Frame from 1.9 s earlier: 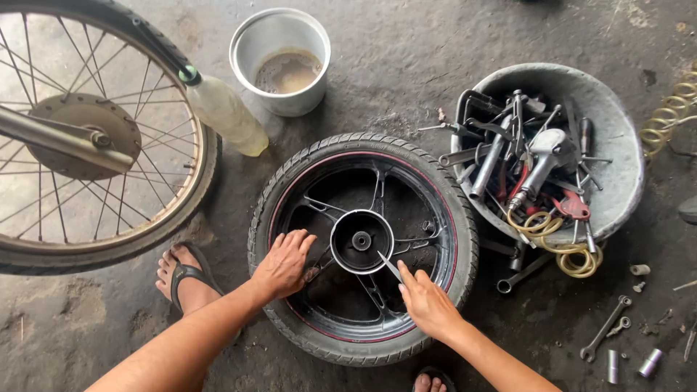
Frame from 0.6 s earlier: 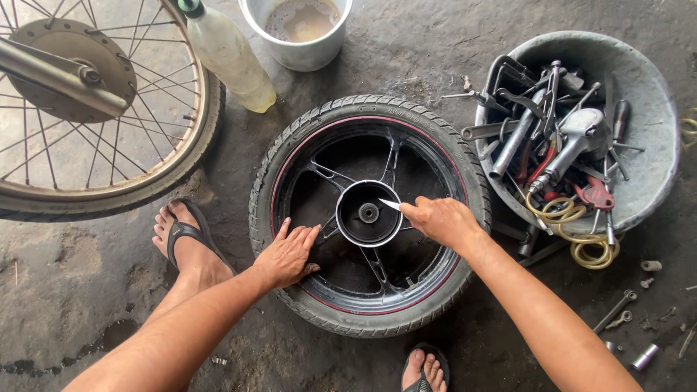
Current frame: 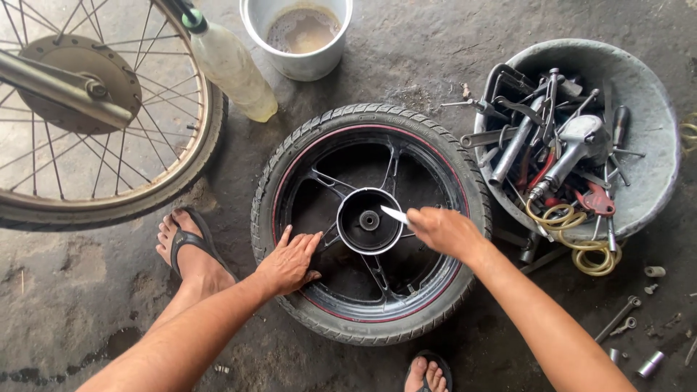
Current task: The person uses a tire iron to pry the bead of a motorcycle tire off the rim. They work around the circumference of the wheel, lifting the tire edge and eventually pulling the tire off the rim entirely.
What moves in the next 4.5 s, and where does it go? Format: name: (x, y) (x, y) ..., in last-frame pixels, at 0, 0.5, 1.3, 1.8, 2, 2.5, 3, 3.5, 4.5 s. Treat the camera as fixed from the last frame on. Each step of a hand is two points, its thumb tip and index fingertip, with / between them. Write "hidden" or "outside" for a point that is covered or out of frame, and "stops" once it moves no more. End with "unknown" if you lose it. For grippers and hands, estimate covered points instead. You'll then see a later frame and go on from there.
steel scissor blade: (402, 218) (400, 251) (390, 257) (397, 243) (372, 260) (400, 245) (410, 216) (425, 226) (376, 295)
left hand: (318, 279)/(318, 232) (319, 279)/(317, 232) (317, 278)/(318, 233) (317, 279)/(318, 233) (317, 278)/(318, 233) (318, 278)/(317, 234) (315, 277)/(315, 232) (312, 260)/(311, 251) (349, 172)/(349, 167)
right hand: (411, 228)/(415, 220) (409, 256)/(412, 246) (396, 265)/(404, 257) (397, 251)/(402, 256) (380, 265)/(384, 270) (410, 249)/(421, 244) (415, 226)/(423, 217) (433, 238)/(431, 223) (369, 307)/(366, 285)

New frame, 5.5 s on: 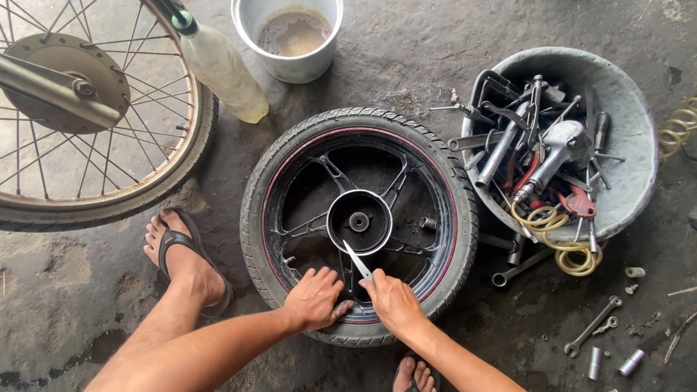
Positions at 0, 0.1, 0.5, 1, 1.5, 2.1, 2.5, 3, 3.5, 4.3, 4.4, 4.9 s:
steel scissor blade: (363, 268) (369, 259) (391, 239) (384, 249) (397, 222) (395, 219) (389, 225) (392, 212) (389, 222) (389, 205) (389, 204) (390, 199)
right hand: (364, 281)/(380, 286) (372, 271)/(386, 278) (399, 244)/(418, 236) (397, 253)/(417, 243) (406, 232)/(424, 220) (405, 227)/(422, 214) (402, 224)/(420, 210) (403, 215)/(415, 198) (403, 215)/(412, 196) (402, 201)/(409, 185) stops

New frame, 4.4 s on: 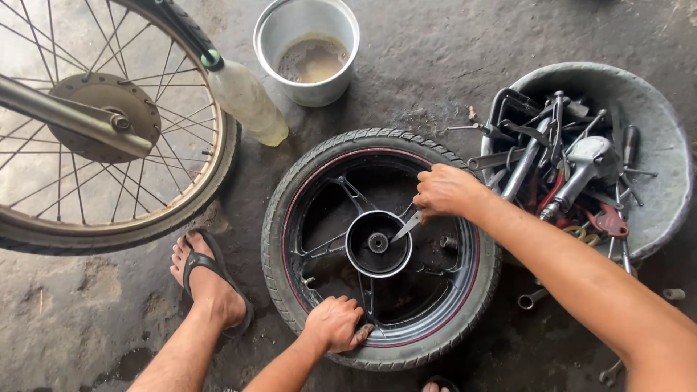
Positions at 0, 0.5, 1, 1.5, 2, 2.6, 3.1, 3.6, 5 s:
steel scissor blade: (409, 225) (410, 221) (413, 245) (409, 259) (400, 269) (409, 249) (418, 241) (405, 198) (427, 240)
left hand: (369, 330)/(351, 323) (369, 329)/(349, 322) (371, 328)/(351, 320) (371, 328)/(351, 320) (372, 326)/(353, 320) (371, 328)/(351, 320) (371, 329)/(351, 322) (382, 315)/(357, 307) (329, 256)/(330, 228)
right hand: (423, 228)/(428, 210) (423, 225)/(431, 206) (423, 251)/(441, 241) (419, 266)/(439, 254) (411, 275)/(433, 268) (419, 257)/(438, 246) (431, 247)/(446, 232) (413, 214)/(416, 204) (432, 255)/(438, 251)

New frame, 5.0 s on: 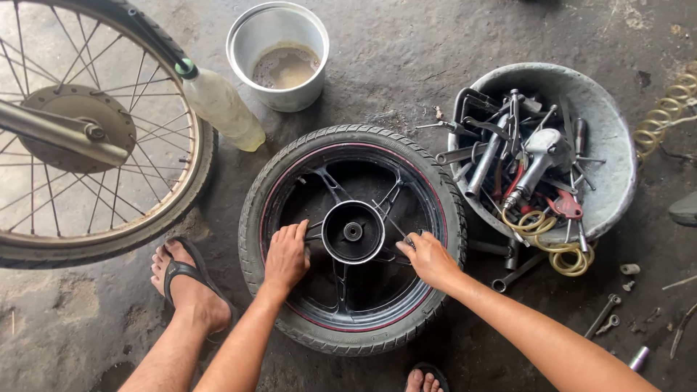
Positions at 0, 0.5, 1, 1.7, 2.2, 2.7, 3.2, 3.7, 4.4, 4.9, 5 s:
steel scissor blade: (396, 228) (386, 221) (389, 234) (388, 232) (387, 236) (395, 245) (395, 239) (395, 239) (395, 240) (394, 238) (395, 234)
left hand: (304, 247)/(305, 220) (379, 324)/(367, 307) (382, 326)/(369, 307) (382, 325)/(369, 308) (382, 325)/(370, 309) (385, 325)/(371, 306) (383, 323)/(371, 306) (383, 325)/(371, 306) (384, 323)/(371, 305) (383, 323)/(371, 305) (383, 317)/(370, 301)
right hand: (401, 241)/(407, 238) (394, 233)/(406, 230) (392, 252)/(406, 256) (392, 248)/(402, 252) (398, 253)/(407, 250) (402, 257)/(419, 259) (405, 246)/(420, 239) stops

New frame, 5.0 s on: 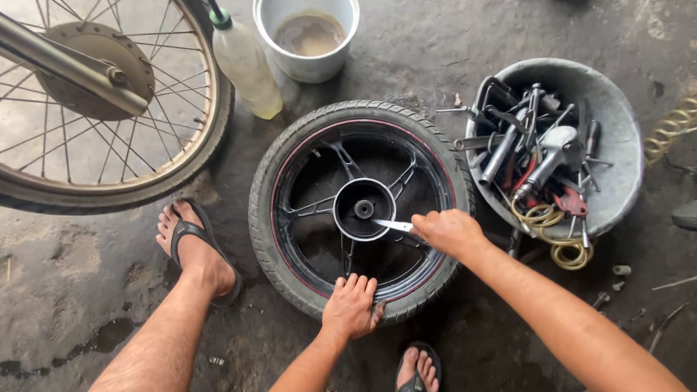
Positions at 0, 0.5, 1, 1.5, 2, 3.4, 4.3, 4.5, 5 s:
black alloy motorcycle wheel with tire and red stripe: (363, 210) (362, 212) (362, 213) (364, 215) (364, 218) (339, 213) (364, 209) stops
steel scissor blade: (400, 225) (397, 226) (397, 224) (395, 231) (412, 234) (493, 327) stops
T-handle socket wrench: (582, 207) (582, 207) (582, 207) (582, 207) (582, 207) (580, 220) (564, 235) (459, 255) (429, 242)
left hand: (381, 304)/(370, 286) (380, 306)/(369, 290) (377, 310)/(367, 292) (378, 310)/(368, 292) (381, 312)/(370, 296) (352, 307)/(349, 281) (378, 302)/(370, 283) (382, 304)/(372, 286) (386, 302)/(374, 284)
right hand: (414, 236)/(427, 229) (413, 232)/(425, 227) (410, 228)/(422, 218) (409, 232)/(422, 225) (427, 245)/(444, 244) (571, 228)/(572, 237) (530, 270)/(520, 257) (464, 283)/(465, 262) (448, 267)/(443, 249)

